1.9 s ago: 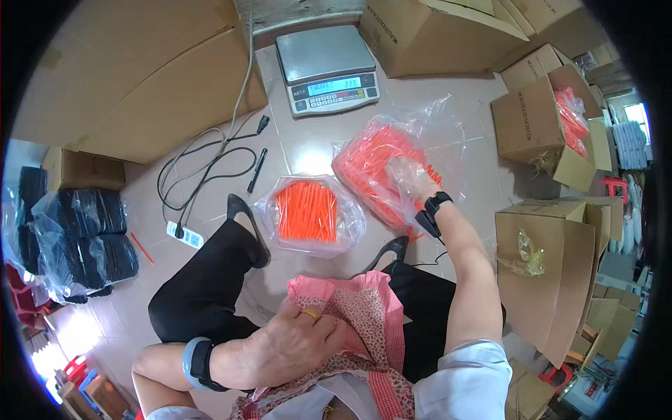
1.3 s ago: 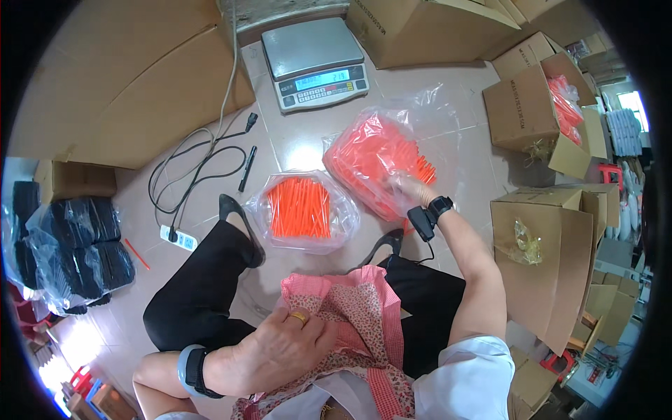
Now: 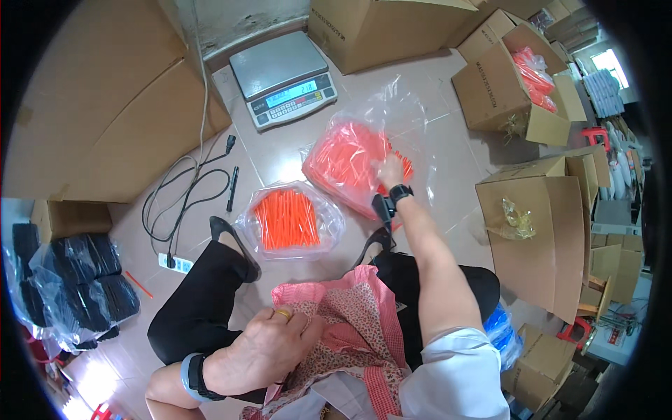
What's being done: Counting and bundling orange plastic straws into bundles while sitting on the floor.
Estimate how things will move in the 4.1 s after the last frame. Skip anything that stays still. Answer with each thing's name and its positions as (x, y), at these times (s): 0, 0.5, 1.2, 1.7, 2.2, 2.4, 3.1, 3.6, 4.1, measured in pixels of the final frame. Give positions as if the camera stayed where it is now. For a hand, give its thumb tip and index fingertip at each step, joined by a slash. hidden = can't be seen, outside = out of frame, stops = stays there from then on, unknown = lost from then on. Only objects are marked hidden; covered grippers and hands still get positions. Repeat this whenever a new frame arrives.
bundle of orange straws: (391, 157) (381, 151) (386, 152) (374, 151) (371, 147) stops
left hand: (299, 347)/(316, 322) (304, 344)/(313, 322) (302, 340)/(312, 319) (300, 338)/(309, 318) (300, 337)/(308, 319) (300, 340)/(308, 321) (300, 343)/(308, 321) (297, 339)/(307, 318) (297, 336)/(303, 317)
right hand: (372, 161)/(380, 165) (373, 162)/(379, 162) (374, 157)/(378, 160) (366, 158)/(379, 158) (363, 158)/(371, 156) (362, 157)/(372, 155) (357, 150)/(371, 150) (357, 150)/(374, 146) (366, 153)/(373, 153)

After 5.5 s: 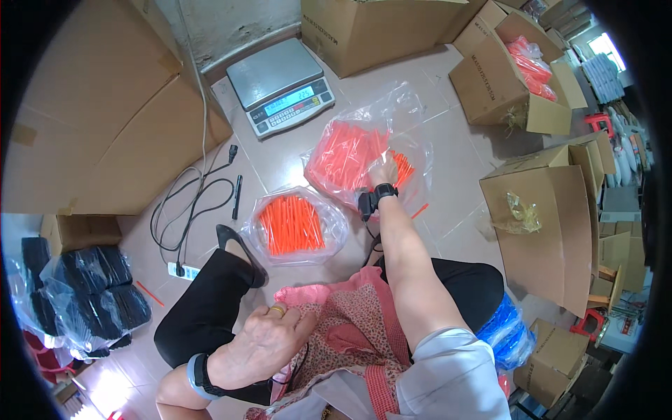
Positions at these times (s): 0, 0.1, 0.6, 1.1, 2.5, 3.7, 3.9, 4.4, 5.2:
bundle of orange straws: (381, 155) (381, 155) (401, 153) (251, 286) (229, 323) (207, 314) (207, 315) (203, 318) (251, 325)
handful of orange straws: hidden hidden hidden hidden hidden (355, 143) (364, 140) (347, 143) (307, 297)
left hand: (300, 338)/(306, 319) (299, 338)/(306, 319) (298, 335)/(305, 310) (263, 282)/(258, 247) (269, 366)/(281, 359) (239, 341)/(237, 307) (239, 340)/(237, 305) (236, 342)/(240, 311) (268, 330)/(271, 298)
right hand: (373, 161)/(384, 159) (373, 160)/(383, 159) (384, 158)/(393, 157) (239, 305)/(225, 279) (352, 154)/(358, 158) (343, 148)/(349, 151) (350, 147)/(358, 149) (338, 151)/(346, 154) (287, 306)/(271, 303)

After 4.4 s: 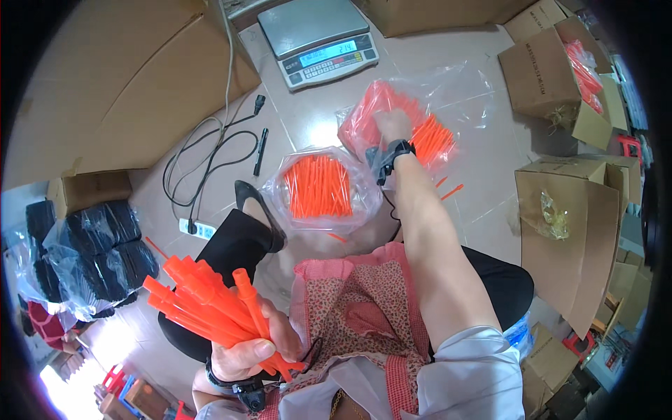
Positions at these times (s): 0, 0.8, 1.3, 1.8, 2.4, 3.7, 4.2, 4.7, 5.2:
bundle of orange straws: (220, 313) (273, 312) (302, 341) (293, 320) (290, 309) (318, 336) (328, 333) (309, 345) (307, 341)
handful of orange straws: (388, 107) (346, 291) hidden hidden hidden hidden hidden hidden hidden
left hand: (260, 344)/(266, 303) (294, 321)/(300, 283) (320, 357)/(316, 327) (310, 336)/(312, 310) (313, 321)/(310, 307) (340, 348)/(335, 324) (342, 353)/(337, 325) (332, 361)/(328, 336) (335, 355)/(331, 338)
right hand: (378, 114)/(386, 118) (321, 299)/(301, 291) (302, 349)/(303, 326) (335, 236)/(337, 233) (342, 239)/(344, 239) (350, 324)/(353, 330) (334, 337)/(333, 310) (345, 332)/(337, 322) (372, 307)/(366, 300)

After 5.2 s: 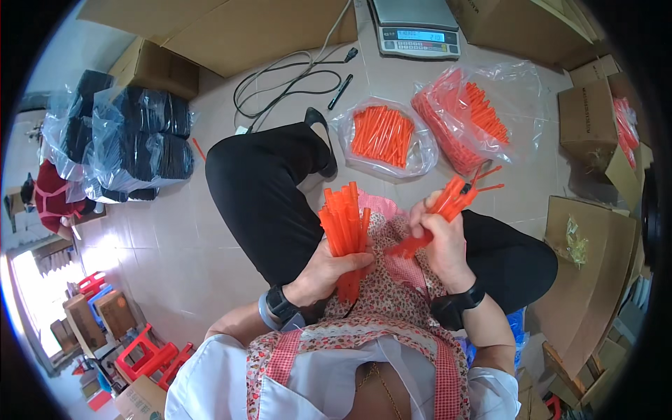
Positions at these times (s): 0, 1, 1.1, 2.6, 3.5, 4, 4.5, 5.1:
bundle of orange straws: (346, 236) (371, 241) (371, 241) (375, 243) (455, 210) (395, 232) (436, 218) (410, 230)
left hand: (371, 259)/(371, 242) (377, 256)/(384, 246) (377, 256)/(384, 245) (374, 262)/(386, 253) (375, 261)/(383, 254) (384, 262)/(392, 262) (374, 255)/(382, 257) (380, 251)/(388, 261)
right hand: (425, 212)/(422, 202) (377, 236)/(375, 227) (379, 235)/(376, 227) (389, 231)/(393, 221) (440, 200)/(446, 174) (381, 231)/(390, 193) (414, 214)/(420, 188) (391, 230)/(397, 196)

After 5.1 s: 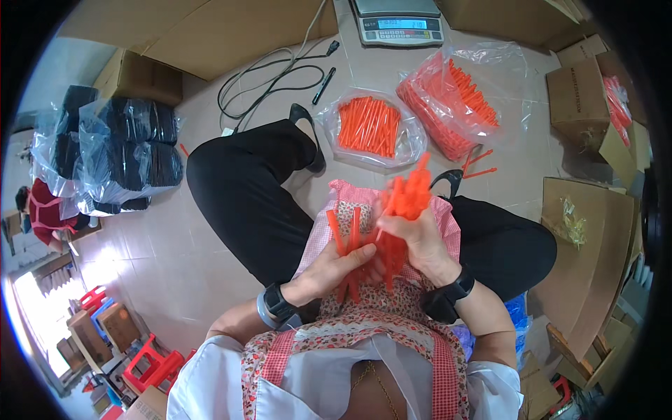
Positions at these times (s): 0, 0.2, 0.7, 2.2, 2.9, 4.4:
bundle of orange straws: (401, 220) (455, 200) (391, 230) (372, 217) (349, 195) (347, 123)
left hand: (372, 244)/(381, 253) (358, 237)/(370, 247) (371, 244)/(374, 260) (384, 244)/(384, 232) (368, 210)/(369, 199) (355, 127)/(345, 115)
right hand: (381, 222)/(386, 187) (440, 186)/(450, 160) (374, 229)/(374, 207) (400, 155)/(384, 160) (494, 163)/(493, 170) (387, 185)/(385, 174)

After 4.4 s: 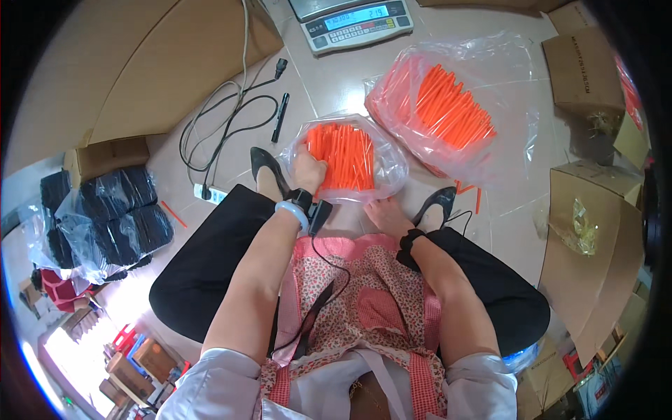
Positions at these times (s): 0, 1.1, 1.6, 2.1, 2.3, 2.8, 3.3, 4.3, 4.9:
handful of orange straws: hidden hidden hidden (473, 123) (471, 125) (480, 122) (470, 127) (465, 116) (458, 112)
left hand: (324, 161)/(310, 147) (330, 161)/(297, 145) (310, 189)/(306, 161) (318, 292)/(326, 250) (315, 304)/(323, 261) unknown
right hand: (373, 213)/(369, 201) (476, 118)/(473, 121) (435, 116)/(440, 126) (463, 128)/(468, 135) (457, 123)/(465, 133) (474, 124)/(479, 124) (451, 122)/(460, 131) (454, 120)/(463, 125) (444, 112)/(458, 118)

